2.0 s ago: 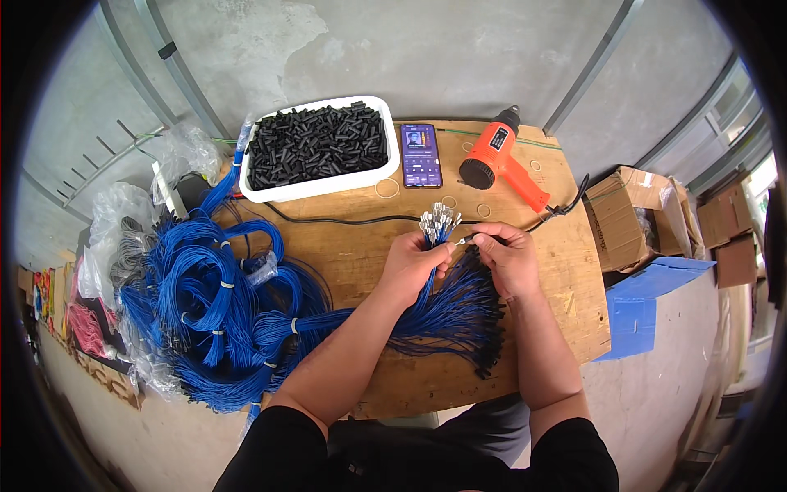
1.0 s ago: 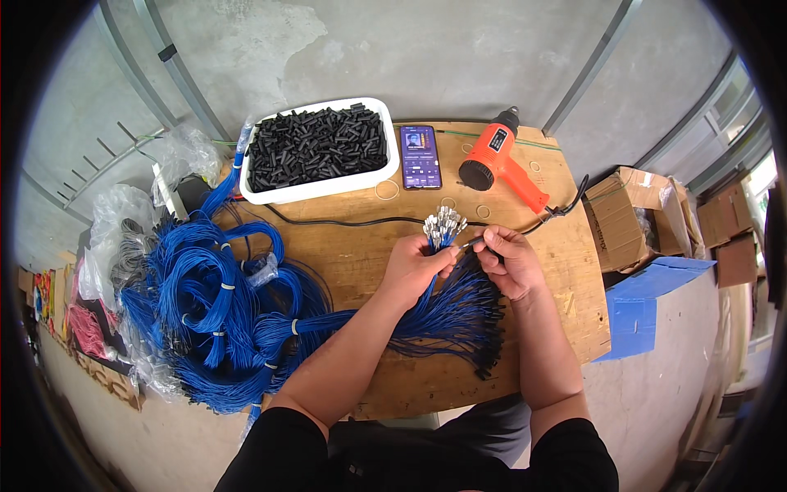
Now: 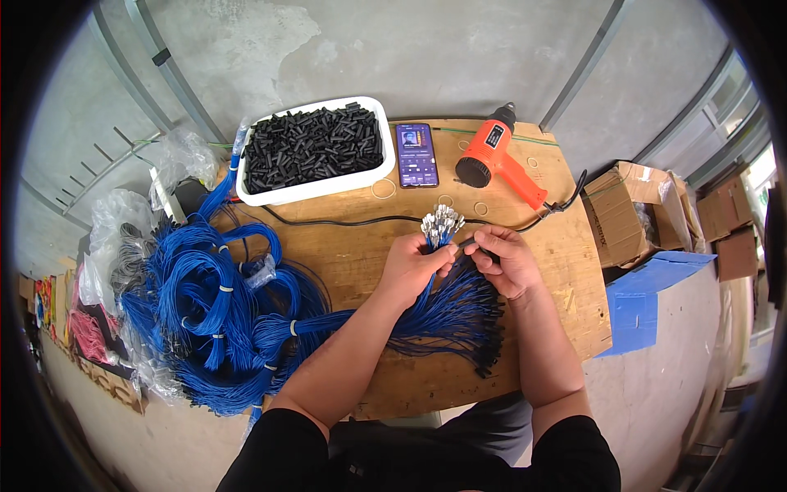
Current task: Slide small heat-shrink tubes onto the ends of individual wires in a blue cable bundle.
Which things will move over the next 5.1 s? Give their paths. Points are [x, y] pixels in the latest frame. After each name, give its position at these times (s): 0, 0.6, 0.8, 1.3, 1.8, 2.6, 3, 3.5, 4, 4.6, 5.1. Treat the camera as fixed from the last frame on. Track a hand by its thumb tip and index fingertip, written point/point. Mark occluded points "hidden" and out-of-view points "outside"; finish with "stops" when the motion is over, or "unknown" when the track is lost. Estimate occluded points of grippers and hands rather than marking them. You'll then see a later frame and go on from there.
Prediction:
handful of black heat-shrink tubes: [492, 257] [500, 246] [502, 242] [508, 233] hidden hidden hidden hidden [514, 232] [495, 231] [488, 237]
right hand: [481, 233]/[472, 236] [491, 224]/[486, 218] [489, 224]/[484, 218] [485, 228]/[482, 227] [466, 248]/[464, 245] [473, 259]/[473, 255] [487, 248]/[486, 242] [474, 253]/[473, 251] [486, 229]/[484, 213] [469, 228]/[469, 231] [466, 236]/[465, 239]

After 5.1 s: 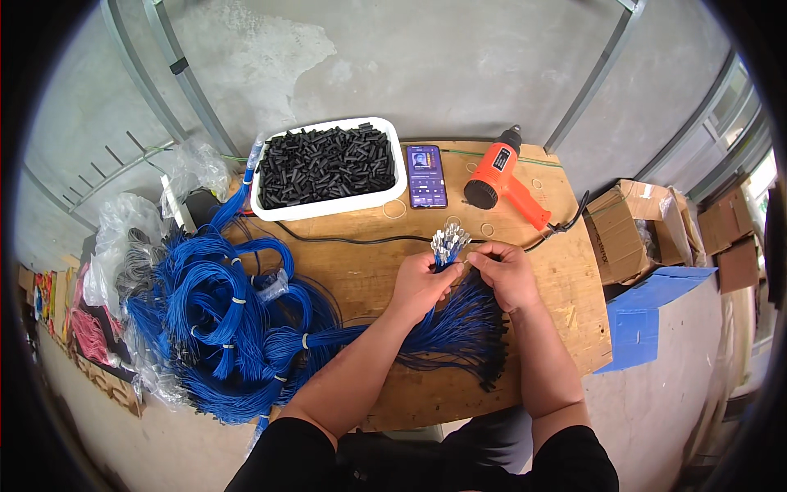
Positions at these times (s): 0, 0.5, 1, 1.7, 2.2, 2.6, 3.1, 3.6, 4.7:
small black heat-shrink tube: hidden hidden hidden [488, 244] [474, 252] [474, 255] [470, 261] [477, 253] hidden
handful of black heat-shrink tubes: [494, 257] [514, 259] [516, 257] [507, 266] [504, 261] [501, 256] [501, 258] [499, 265] [506, 263]
right hand: [473, 256]/[472, 259] [509, 237]/[503, 224] [519, 231]/[507, 225] [500, 238]/[492, 238] [482, 251]/[477, 244] [480, 254]/[475, 246] [479, 255]/[474, 252] [492, 244]/[482, 241] [498, 238]/[492, 241]

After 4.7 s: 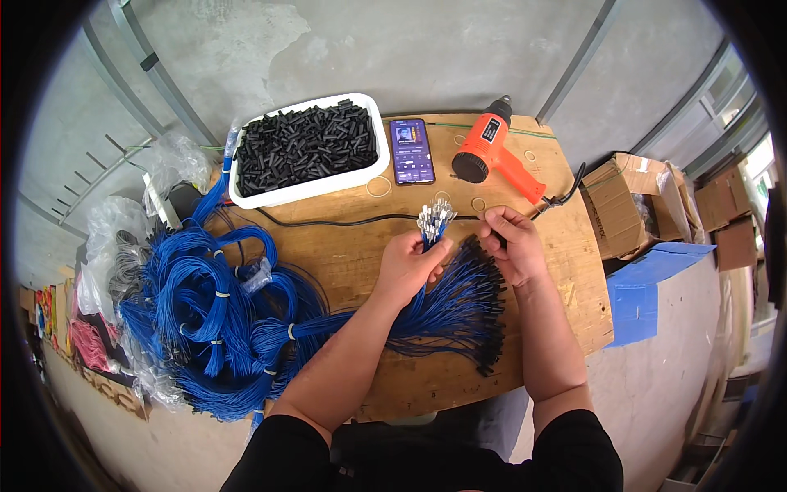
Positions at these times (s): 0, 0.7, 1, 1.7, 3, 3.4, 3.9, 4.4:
right hand: [491, 213]/[484, 217] [465, 232]/[464, 230] [469, 222]/[468, 227] [473, 219]/[470, 222] [504, 211]/[492, 204] [498, 213]/[488, 208] [473, 229]/[470, 214] [472, 229]/[466, 222]

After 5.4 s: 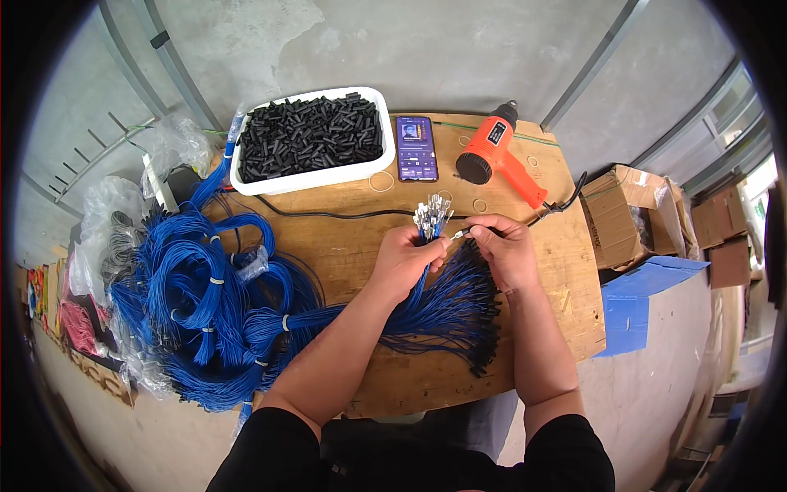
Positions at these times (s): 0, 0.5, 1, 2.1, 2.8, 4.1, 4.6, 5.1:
handful of black heat-shrink tubes: hidden hidden hidden [494, 245] [491, 252] hidden hidden [501, 226]
right hand: [474, 228]/[469, 221] [471, 233]/[467, 223] [473, 231]/[468, 222] [487, 219]/[477, 221] [481, 224]/[470, 229] [488, 217]/[480, 219] [472, 231]/[467, 229] [508, 211]/[489, 206]

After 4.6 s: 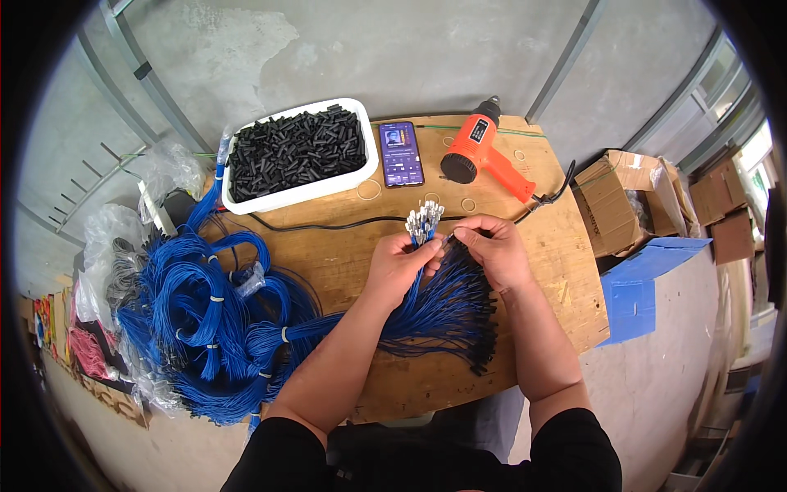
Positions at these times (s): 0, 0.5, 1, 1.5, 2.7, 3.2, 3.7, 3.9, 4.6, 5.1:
small black heat-shrink tube: hidden hidden hidden [467, 219] [454, 230] [455, 232] [455, 235] [454, 236] [459, 234] [452, 239]
handful of black heat-shrink tubes: hidden [490, 224] [488, 233] [484, 242] hidden hidden hidden hidden [480, 247] [479, 251]
right hand: [460, 231]/[456, 229] [495, 207]/[476, 205] [485, 213]/[477, 205] [476, 217]/[468, 209] [461, 230]/[455, 221] [462, 228]/[456, 218] [462, 229]/[459, 225] [461, 230]/[459, 225] [473, 219]/[464, 226] [466, 226]/[461, 231]

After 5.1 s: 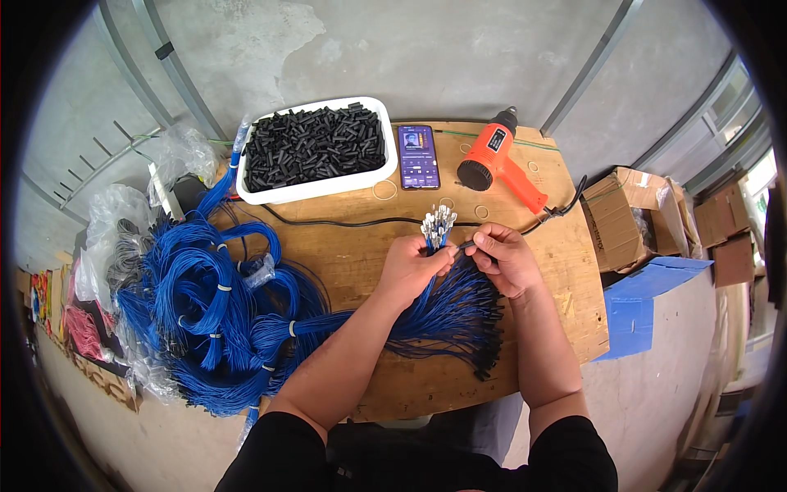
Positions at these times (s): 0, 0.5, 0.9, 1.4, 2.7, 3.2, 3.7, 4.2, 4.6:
right hand: [480, 233]/[474, 237] [492, 221]/[490, 222] [481, 231]/[478, 222] [479, 235]/[481, 228] [496, 221]/[483, 214] [478, 233]/[475, 226] stops

